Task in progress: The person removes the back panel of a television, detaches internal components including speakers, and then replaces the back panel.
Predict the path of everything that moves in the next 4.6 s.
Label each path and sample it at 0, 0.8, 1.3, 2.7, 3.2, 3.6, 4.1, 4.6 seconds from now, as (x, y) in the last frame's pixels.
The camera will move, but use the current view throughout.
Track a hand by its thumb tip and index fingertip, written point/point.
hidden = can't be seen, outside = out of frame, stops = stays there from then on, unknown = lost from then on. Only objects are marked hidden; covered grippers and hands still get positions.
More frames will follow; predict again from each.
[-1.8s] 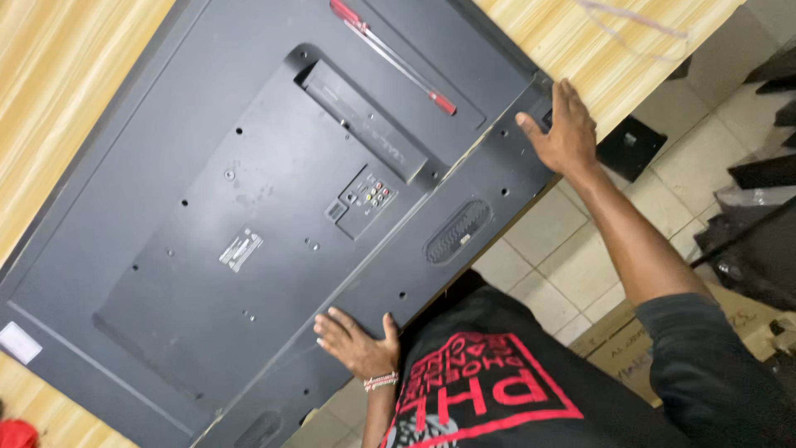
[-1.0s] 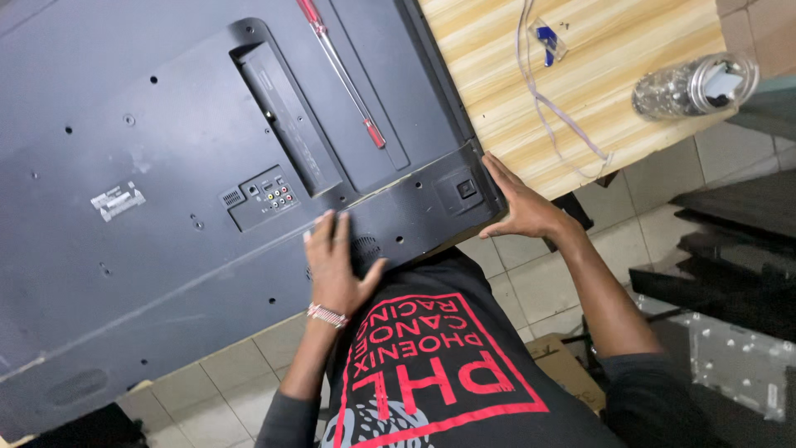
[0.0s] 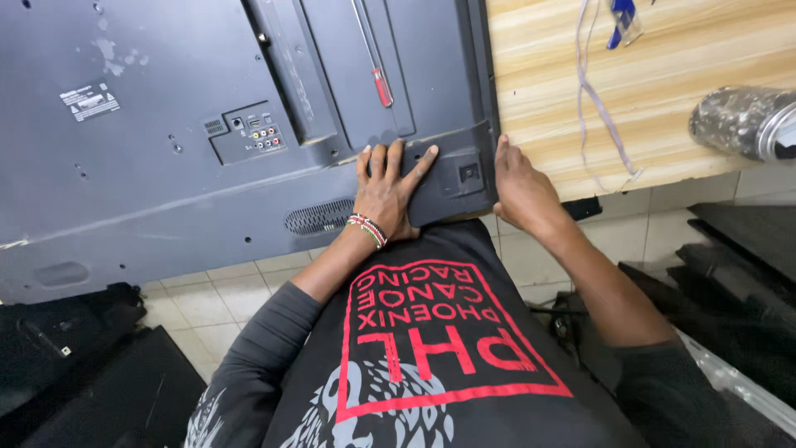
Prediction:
dark grey TV back panel: (139, 149) (127, 147) (112, 143) (184, 184) (233, 245) (182, 241) (123, 204) (111, 197)
left hand: (413, 232)/(432, 147) (383, 199)/(318, 150) (362, 182)/(285, 153) (293, 233)/(300, 229) (176, 259)/(211, 227) (144, 277)/(168, 276) (148, 248)/(158, 246) (146, 245)/(163, 229)
right hand: (498, 210)/(502, 139) (443, 186)/(498, 132) (432, 155)/(493, 118) (330, 220)/(347, 189) (313, 280)/(335, 279) (309, 269)/(337, 265) (273, 274)/(297, 268) (271, 278)/(294, 268)

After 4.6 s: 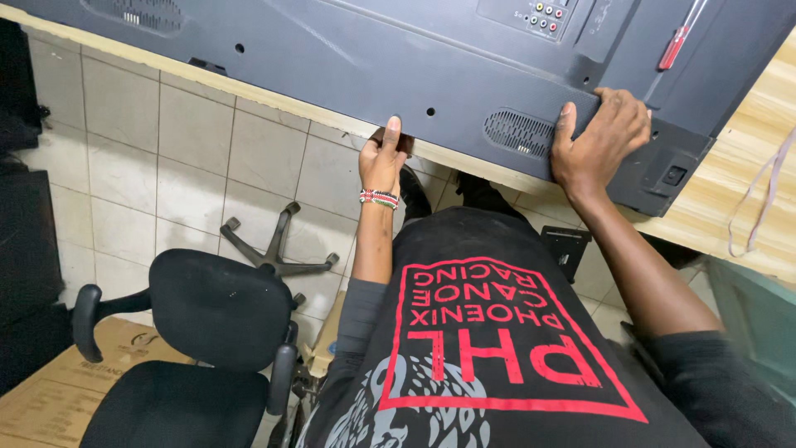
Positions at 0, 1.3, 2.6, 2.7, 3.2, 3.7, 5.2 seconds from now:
dark grey TV back panel: (404, 22) outside outside outside outside outside (365, 47)
left hand: (394, 121)/(392, 131) (421, 83)/(410, 120) outside/(278, 11) outside/(269, 8) (273, 16)/(295, 46) (296, 50)/(311, 72) (230, 193)/(255, 222)
right hand: (572, 106)/(596, 97) (599, 65)/(626, 56) (367, 34)/outside (333, 28)/outside outside (284, 26)/outside (595, 77)/outside

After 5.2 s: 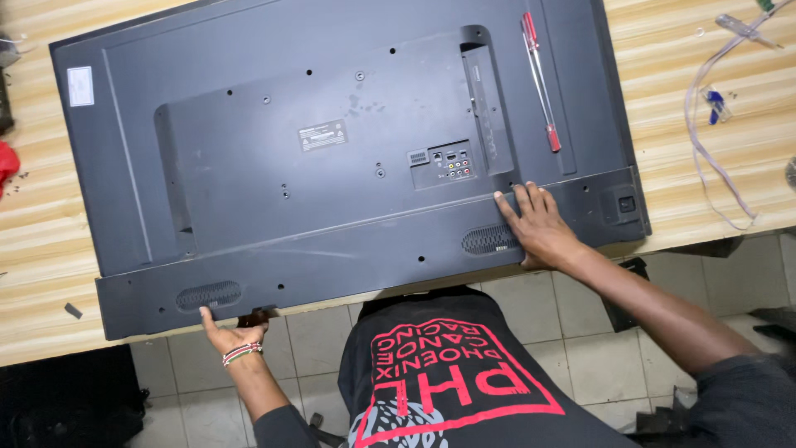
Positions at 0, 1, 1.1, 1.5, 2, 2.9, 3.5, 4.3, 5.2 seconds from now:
dark grey TV back panel: (342, 193) (286, 109) (292, 105) (307, 108) (299, 108) stops
black speaker box: hidden (486, 243) (486, 243) (486, 243) (486, 243) (493, 232) (507, 233) (501, 242) (502, 243)
left hand: (204, 305)/(226, 312) (125, 205)/(131, 201) (137, 198)/(143, 192) (158, 204)/(181, 209) (210, 230)/(218, 221) (287, 250)/(295, 244) (317, 252)/(326, 245) (330, 248)/(340, 242) (469, 271)/(486, 223)
right hand: (527, 260)/(498, 195) (486, 187)/(456, 92) (481, 177)/(453, 92) (463, 181)/(468, 125) (470, 272)/(491, 231) (484, 258)/(477, 208) (524, 231)/(510, 214) (518, 253)/(513, 252) (511, 249)/(507, 255)

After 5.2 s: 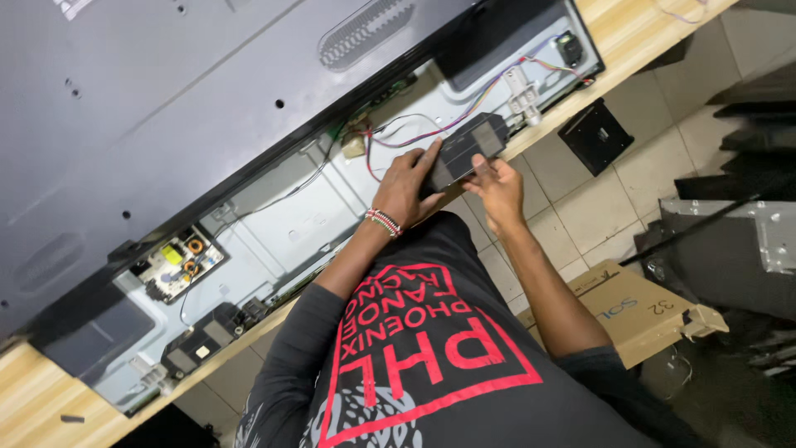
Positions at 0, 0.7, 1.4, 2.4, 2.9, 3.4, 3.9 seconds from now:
left hand: (442, 196)/(438, 139) (444, 192)/(440, 135) (445, 192)/(438, 136) (452, 184)/(436, 134) (449, 192)/(430, 140) (333, 209)/(324, 196) (355, 237)/(319, 205)
right hand: (476, 154)/(474, 161) (472, 160)/(469, 174) (473, 154)/(471, 166) (493, 145)/(500, 172) (490, 133)/(495, 165) (495, 135)/(494, 157) (475, 145)/(470, 160)

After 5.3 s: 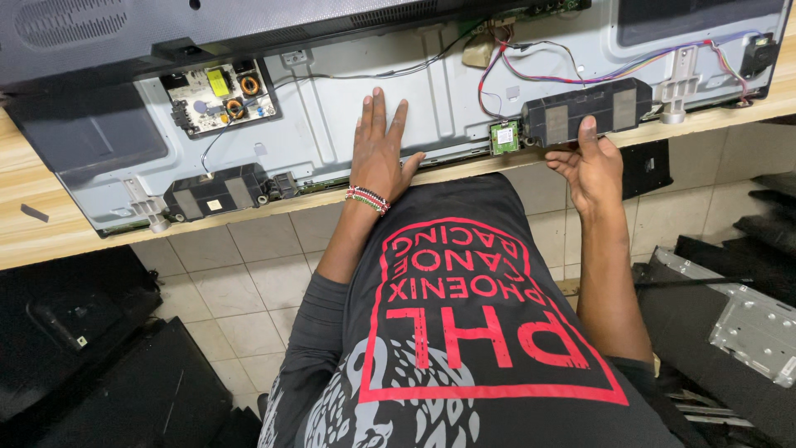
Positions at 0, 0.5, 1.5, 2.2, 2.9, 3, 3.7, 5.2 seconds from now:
black speaker box: (585, 112) (585, 111) (584, 112) (596, 106) (628, 107) (617, 115) (590, 115) (584, 116)
left hand: (424, 155)/(404, 102) (423, 154)/(404, 102) (424, 155)/(403, 101) (427, 155)/(405, 101) (427, 154)/(406, 101) (427, 155)/(407, 102) (433, 149)/(408, 100) (536, 149)/(580, 99)
right hand: (591, 118)/(576, 134) (588, 116)/(575, 138) (592, 119)/(575, 137) (593, 129)/(607, 112) (639, 115)/(618, 132) (624, 123)/(605, 142) (588, 129)/(576, 143) (644, 120)/(642, 116)

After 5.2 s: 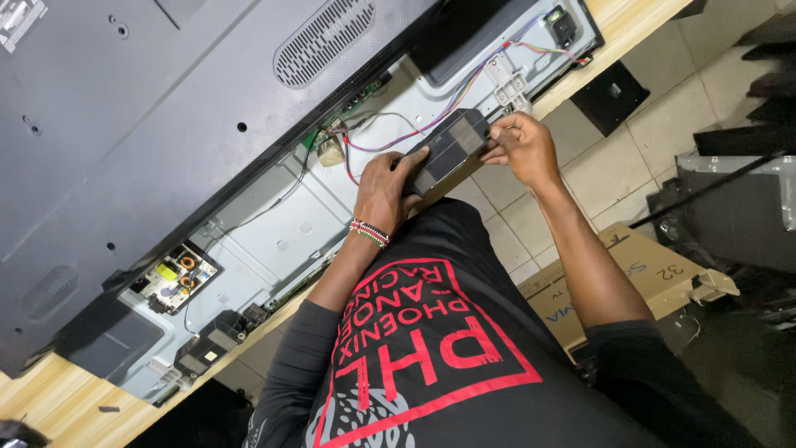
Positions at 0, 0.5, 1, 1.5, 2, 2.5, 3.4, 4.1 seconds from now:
black speaker box: (444, 152) (443, 151) (430, 166) stops
black speaker box: (210, 343) (210, 343) (210, 343) (210, 343) (198, 357) (215, 392) (204, 363) (212, 352)
left hand: (419, 199)/(423, 150) (423, 196)/(424, 146) (263, 314)/(258, 303) (218, 388)/(159, 407) (199, 379)/(167, 383) (198, 383)/(206, 358) (195, 387)/(199, 376) (201, 377)/(210, 365)
right hand: (494, 130)/(493, 126) (497, 127)/(496, 123) (396, 151)/(396, 151) (240, 375)/(193, 351) (233, 360)/(181, 356) (206, 442)/(154, 431) (216, 379)/(163, 388) (202, 368)/(175, 353)

